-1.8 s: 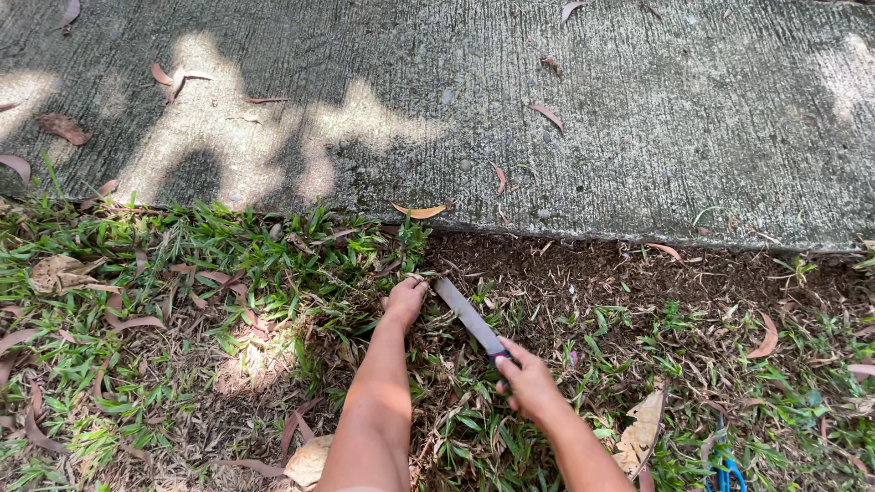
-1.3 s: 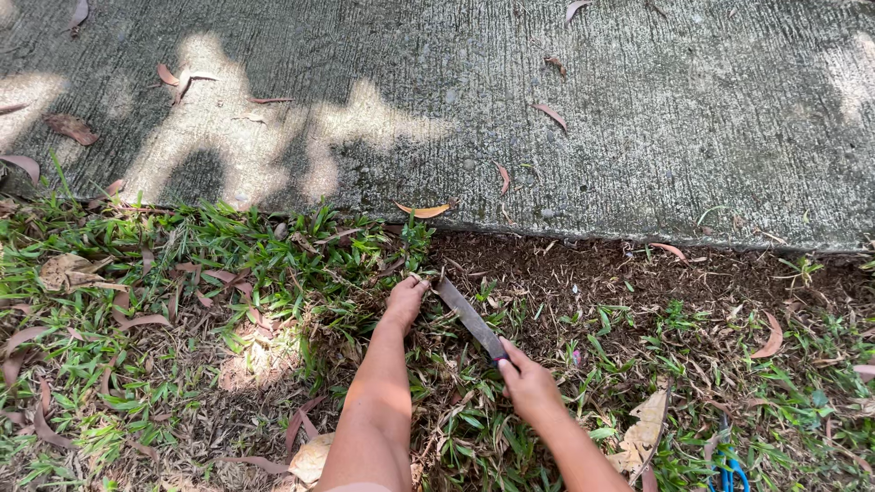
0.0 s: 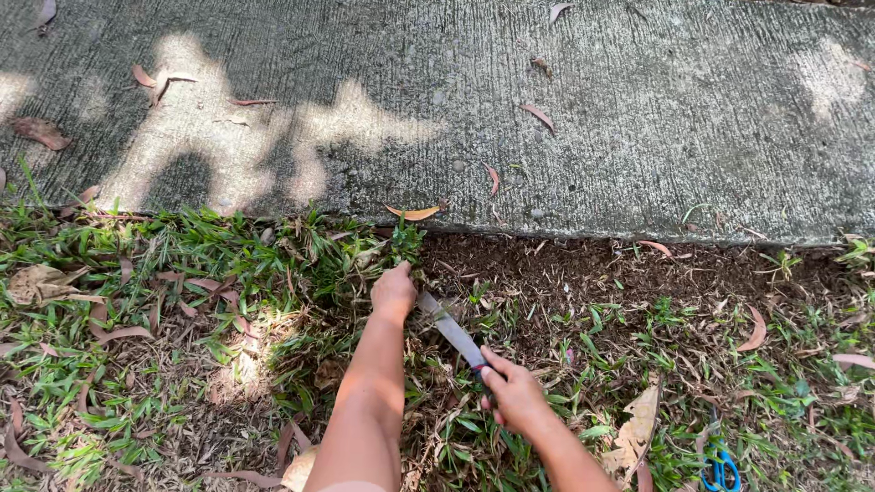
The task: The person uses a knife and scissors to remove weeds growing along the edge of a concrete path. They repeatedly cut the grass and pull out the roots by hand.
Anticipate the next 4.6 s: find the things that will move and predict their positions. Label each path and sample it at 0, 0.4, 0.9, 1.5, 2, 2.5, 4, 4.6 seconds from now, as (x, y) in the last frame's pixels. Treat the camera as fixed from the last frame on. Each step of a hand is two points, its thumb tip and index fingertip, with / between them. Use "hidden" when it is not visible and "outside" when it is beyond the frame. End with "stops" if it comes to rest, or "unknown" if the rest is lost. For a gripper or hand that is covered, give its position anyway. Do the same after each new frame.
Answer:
long knife with dark handle: (465, 347) (454, 354) (494, 358) (457, 349) (458, 353) (456, 347) (466, 318) (456, 312)
left hand: (404, 281)/(406, 274) (409, 281)/(408, 270) (430, 299)/(429, 292) (414, 283)/(411, 281) (406, 278)/(401, 282) (399, 285)/(395, 289) (418, 256)/(415, 255) (408, 262)/(408, 260)
right hand: (483, 372)/(482, 348) (466, 383)/(469, 356) (518, 378)/(510, 353) (476, 377)/(479, 355) (475, 387)/(476, 356) (474, 383)/(475, 360) (478, 349)/(484, 329) (471, 344)/(473, 320)

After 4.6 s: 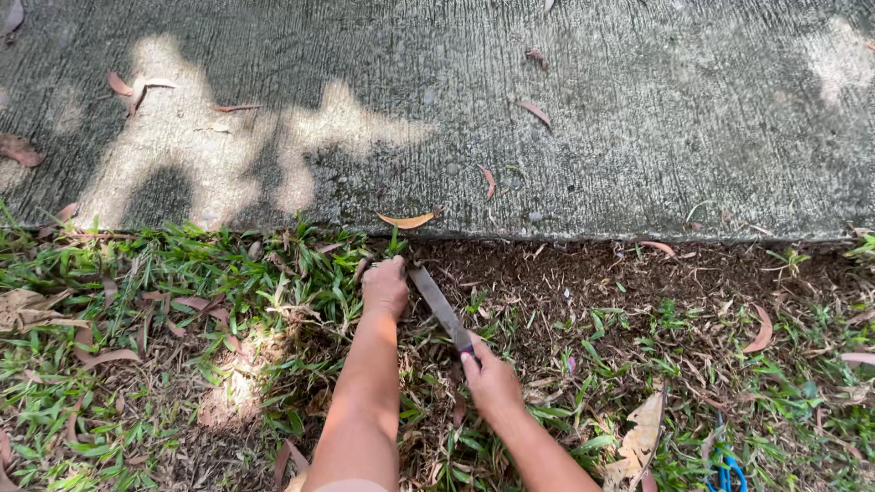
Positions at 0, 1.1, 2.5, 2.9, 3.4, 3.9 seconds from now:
long knife with dark handle: (450, 324) (451, 317) (467, 337) (467, 355) (457, 333) (442, 330)
left hand: (399, 270)/(400, 268) (401, 267)/(398, 267) (385, 317)/(372, 317) (407, 303)/(415, 293) (410, 272)/(408, 257) (396, 279)/(398, 284)
right hand: (465, 357)/(468, 332) (464, 347)/(467, 313) (485, 369)/(485, 341) (480, 373)/(478, 347) (474, 357)/(474, 334) (460, 372)/(459, 337)

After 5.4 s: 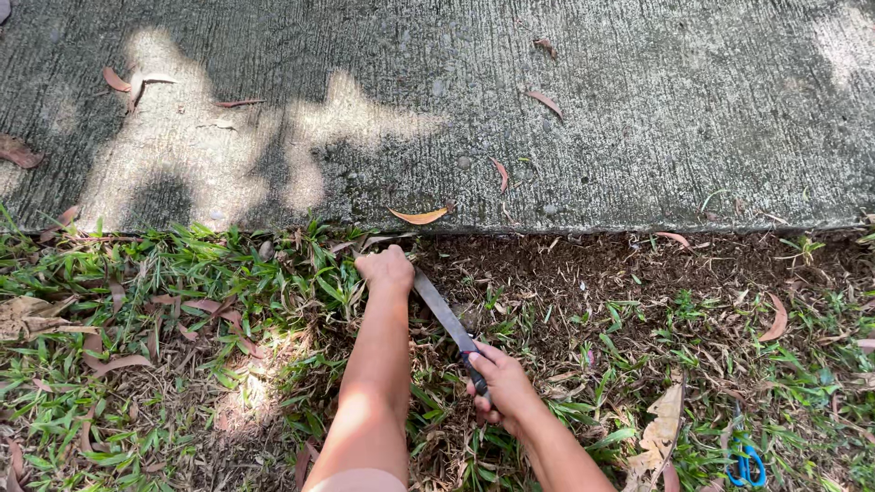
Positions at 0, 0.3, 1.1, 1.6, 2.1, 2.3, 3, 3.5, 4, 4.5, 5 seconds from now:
long knife with dark handle: (455, 332) (451, 326) (504, 372) (522, 376) (546, 384) (485, 346) stops
blue-handled scissors: (744, 456) (744, 456) (744, 456) (744, 456) (744, 456) (744, 456) (739, 439) (469, 331) (478, 325) (455, 289) (451, 276)
left hand: (397, 264)/(395, 263) (394, 269)/(391, 265) (416, 341)/(409, 326) (467, 338)/(458, 328) (472, 368)/(465, 360) (498, 347)/(491, 329) (509, 301)/(496, 289) (415, 273)/(410, 268) (405, 265)/(404, 274) (407, 256)/(408, 256) (420, 274)/(406, 272)
right hand: (474, 358)/(468, 340) (467, 360)/(467, 328) (515, 384)/(513, 354) (499, 384)/(502, 355) (512, 382)/(512, 356) (547, 372)/(536, 359) (733, 436)/(750, 441) (476, 357)/(484, 347) (483, 351)/(493, 331) (472, 314)/(478, 284) (468, 297)/(474, 270)

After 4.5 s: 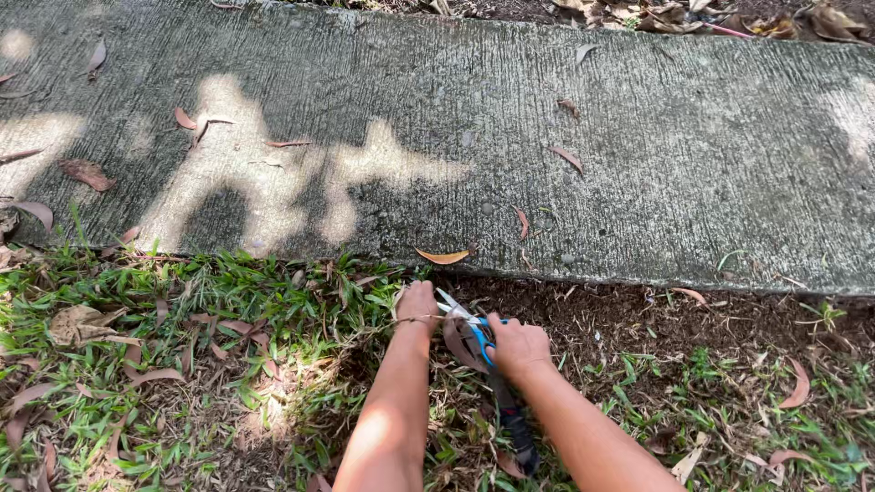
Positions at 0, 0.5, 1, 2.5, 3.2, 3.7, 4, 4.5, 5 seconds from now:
long knife with dark handle: (495, 380) (495, 380) (495, 380) (495, 380) (495, 380) (495, 380) (495, 380) (495, 380) (515, 405)
blue-handled scissors: (473, 325) (474, 311) (463, 305) (446, 326) (474, 335) (455, 328) (466, 336) (506, 330) (516, 330)
clump of weeds with roots: hidden hidden hidden (396, 342) (384, 319) (393, 330) (396, 338) (398, 376) (265, 408)
left hand: (429, 291)/(430, 291) (441, 308)/(428, 306) (431, 310)/(428, 305) (419, 305)/(418, 310) (427, 318)/(415, 295) (431, 309)/(425, 316) (431, 323)/(428, 319) (433, 385)/(431, 362) (318, 387)/(306, 364)
right hand: (487, 351)/(496, 322) (485, 334)/(493, 309) (476, 322)/(479, 307) (441, 333)/(445, 345) (474, 337)/(464, 358) (450, 328)/(448, 344) (456, 351)/(464, 356) (523, 368)/(524, 361) (509, 406)/(516, 395)

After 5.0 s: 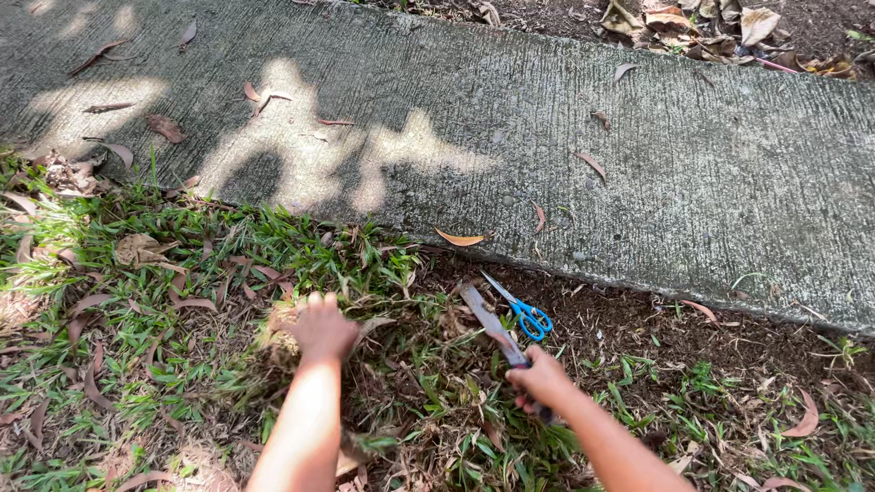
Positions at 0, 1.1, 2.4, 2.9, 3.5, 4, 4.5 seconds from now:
long knife with dark handle: (509, 348) (515, 349) (510, 346) (503, 338) (452, 332) (490, 317) (477, 334)
clump of weeds with roots: (290, 342) (306, 331) stops
left hand: (338, 323)/(331, 303) (438, 307)/(437, 305) (445, 305)/(448, 303) (448, 289)/(447, 287) (396, 247)/(398, 240) (438, 289)/(434, 287) (430, 275)/(430, 276)
right hand: (509, 372)/(518, 366) (529, 371)/(524, 348) (525, 360)/(519, 337) (515, 354)/(511, 331) (467, 353)/(464, 323) (502, 340)/(500, 310) (488, 346)/(486, 327)

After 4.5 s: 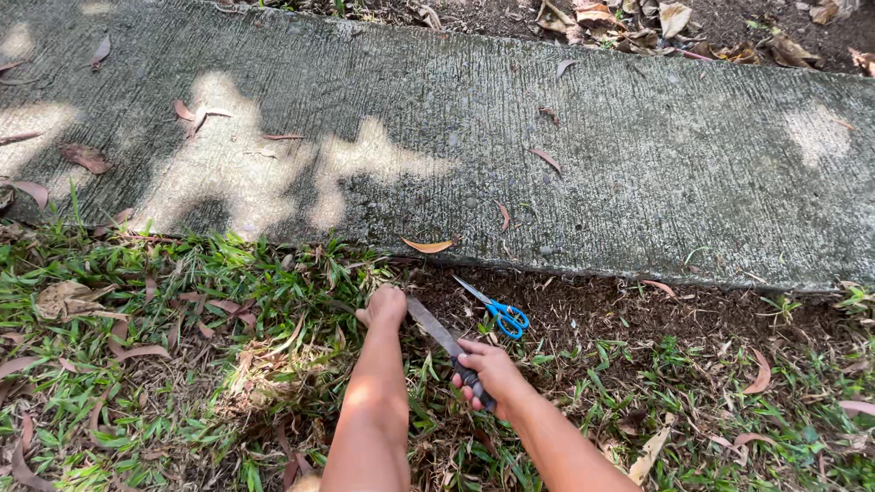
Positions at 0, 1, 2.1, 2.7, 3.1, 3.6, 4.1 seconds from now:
long knife with dark handle: (451, 347) (426, 323) (450, 308) (456, 303) (454, 307) (440, 306) (430, 318)
left hand: (392, 291)/(392, 292) (399, 230)/(404, 243) (395, 268)/(391, 271) (411, 267)/(410, 264) (398, 282)/(394, 281) stops
right hand: (463, 358)/(458, 339) (436, 346)/(434, 314) (460, 322)/(454, 299) (463, 317)/(459, 296) (465, 316)/(458, 294) (457, 323)/(445, 292) (446, 337)/(438, 303)

